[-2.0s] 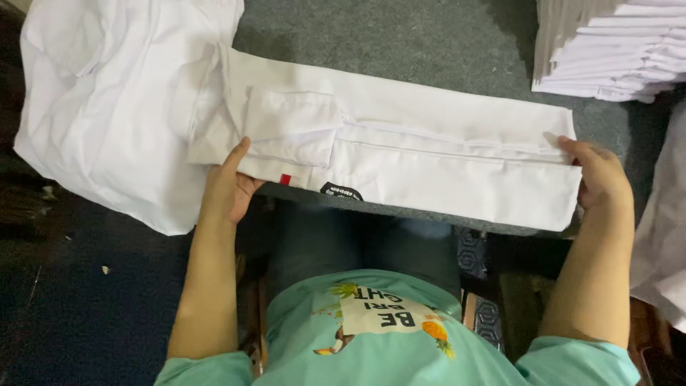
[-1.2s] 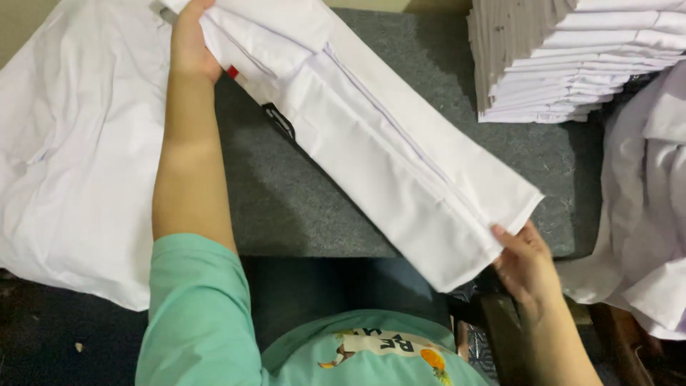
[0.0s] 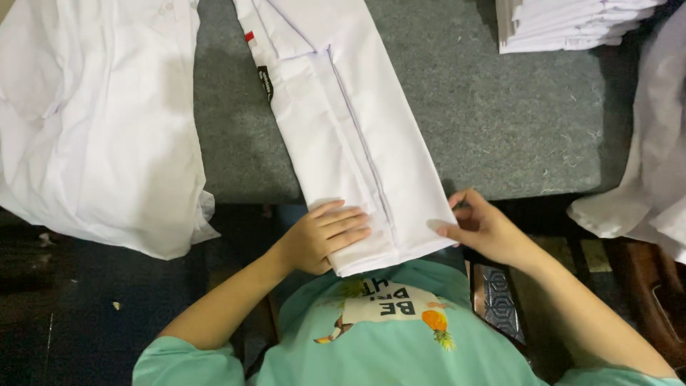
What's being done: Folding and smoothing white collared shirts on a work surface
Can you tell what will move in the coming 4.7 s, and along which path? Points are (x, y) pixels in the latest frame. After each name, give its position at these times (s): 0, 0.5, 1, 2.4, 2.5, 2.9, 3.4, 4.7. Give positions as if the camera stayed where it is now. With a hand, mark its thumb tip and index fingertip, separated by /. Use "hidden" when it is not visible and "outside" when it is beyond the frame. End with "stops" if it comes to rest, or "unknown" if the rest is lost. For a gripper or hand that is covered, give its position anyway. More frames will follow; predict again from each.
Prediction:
white collared shirt with red flag patch: (338, 102) (334, 109) (338, 102) (325, 79) (328, 78) (323, 79) (323, 78) (322, 67)
left hand: (349, 251)/(371, 234) (338, 248)/(367, 236) (342, 235)/(361, 219) (293, 126)/(262, 98) (315, 132)/(307, 110) (329, 117)/(321, 116) (345, 117)/(335, 110) (301, 122)/(279, 109)
right hand: (443, 232)/(451, 210) (438, 198)/(407, 184) (423, 208)/(393, 190) (399, 99)/(407, 60) (398, 100)/(407, 57) (366, 139)/(364, 132) (367, 125)/(365, 119) (358, 174)/(351, 142)

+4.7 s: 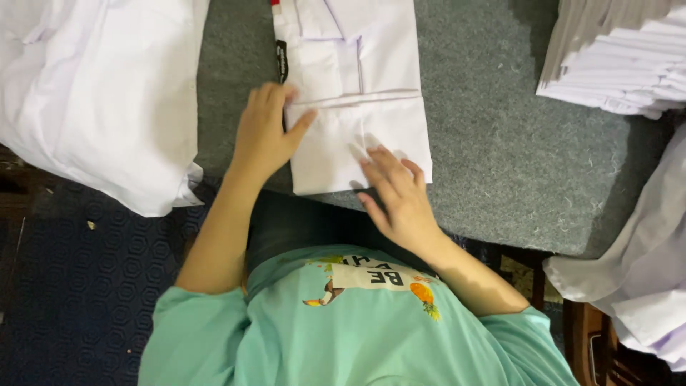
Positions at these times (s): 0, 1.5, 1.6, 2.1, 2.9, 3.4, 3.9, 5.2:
left hand: (314, 119)/(294, 100) (294, 113)/(285, 111) (285, 106)/(280, 105) (294, 198)/(293, 192) (296, 194)/(298, 193) (298, 195)/(298, 192) (301, 189)/(298, 197) (373, 167)/(369, 125)
right hand: (360, 195)/(361, 162) (324, 182)/(321, 141) (323, 183)/(322, 142) (430, 167)/(434, 160) (429, 180)/(430, 179) (433, 179)/(431, 180) (435, 178)/(433, 183) (372, 152)/(370, 117)

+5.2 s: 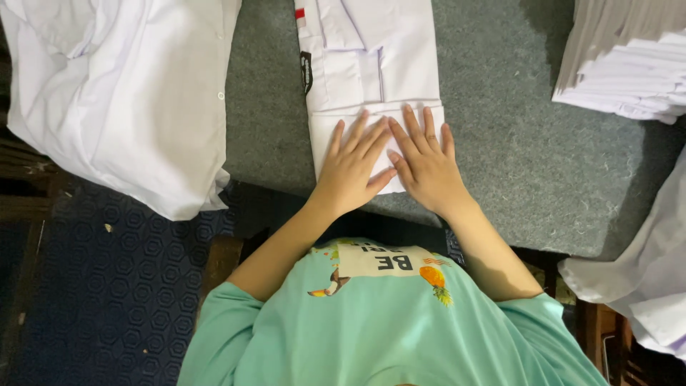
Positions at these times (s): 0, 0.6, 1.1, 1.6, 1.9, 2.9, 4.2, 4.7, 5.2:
white collared shirt with red flag patch: (373, 75) (372, 74) (372, 79) (364, 90) (363, 89) (370, 103) (372, 49) stops
left hand: (393, 171)/(390, 131) (359, 208)/(362, 180) (330, 201)/(342, 187) (312, 202)/(323, 178) (315, 192)/(330, 165) (309, 188)/(317, 178) outside outside outside
right hand: (394, 156)/(391, 122) (416, 200)/(412, 154) (436, 192)/(428, 183) (407, 222)/(401, 174) (411, 226)/(403, 175) (434, 188)/(427, 182) (429, 59)/(439, 63) (433, 100)/(435, 108) (445, 91)/(462, 67)

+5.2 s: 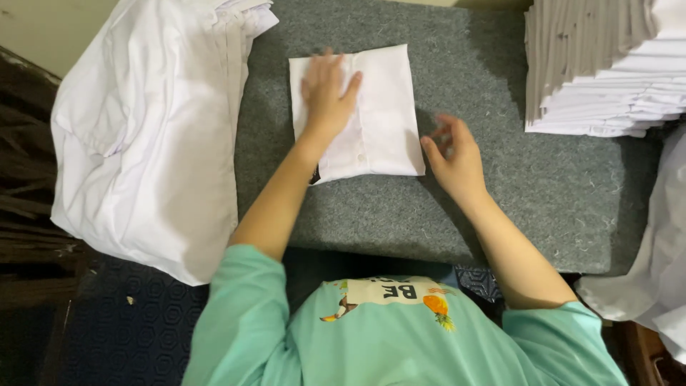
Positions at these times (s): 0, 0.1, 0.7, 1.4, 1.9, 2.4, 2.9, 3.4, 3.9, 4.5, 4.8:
left hand: (359, 72)/(344, 52) (321, 106)/(296, 83) (308, 170)/(294, 152) (309, 153)/(297, 138) (303, 61)/(297, 72) (295, 58)/(292, 58) (299, 62)/(288, 74) (297, 59)/(294, 62) (296, 60)/(286, 46) (296, 64)/(297, 54) (301, 60)/(299, 42)
right hand: (426, 141)/(437, 119) (394, 141)/(401, 115) (330, 157)/(338, 122) (324, 93)/(341, 62) (410, 50)/(416, 63) (410, 47)/(409, 51) (409, 49)/(410, 49) (407, 50)/(407, 47) (411, 54)/(412, 48) (404, 51)/(411, 39) (405, 45)/(410, 40)

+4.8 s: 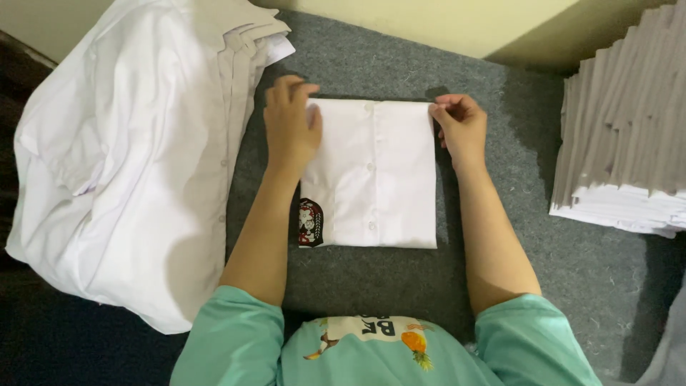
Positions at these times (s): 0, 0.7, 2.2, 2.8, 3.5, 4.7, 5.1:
white collared shirt with red flag patch: (369, 174) (370, 176) (372, 178) (302, 144) (355, 155) (357, 147) (356, 146)
left hand: (315, 112)/(315, 94) (391, 163)/(383, 127) (323, 166)/(305, 186) (362, 104)/(336, 126) (303, 191)/(283, 192) (288, 108)/(283, 93) (295, 98)/(296, 95)
right hand: (431, 107)/(437, 102) (392, 130)/(376, 110) (452, 118)/(455, 100) (489, 108)/(482, 114) (414, 191)/(420, 185) (410, 91)/(414, 97) (411, 87)/(411, 92)

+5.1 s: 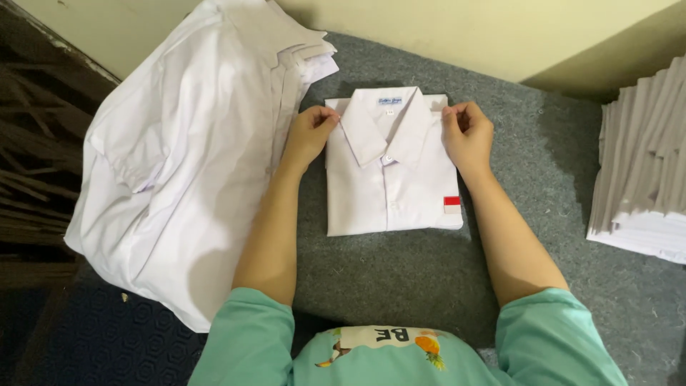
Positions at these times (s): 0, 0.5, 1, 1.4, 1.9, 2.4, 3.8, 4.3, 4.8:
left hand: (337, 117)/(338, 114) (340, 120)/(342, 105) (341, 119)/(335, 103) (340, 119)/(341, 101) (339, 115)/(334, 103) (335, 123)/(332, 126) (332, 172)/(328, 175) (333, 189)/(326, 196) (336, 173)/(325, 187)
right hand: (450, 111)/(448, 115) (442, 117)/(442, 113) (442, 113)/(440, 111) (436, 116)/(435, 115) (440, 111)/(442, 114) (448, 120)/(452, 127) (454, 162)/(459, 171) (455, 176)/(463, 186) (454, 167)/(470, 178)

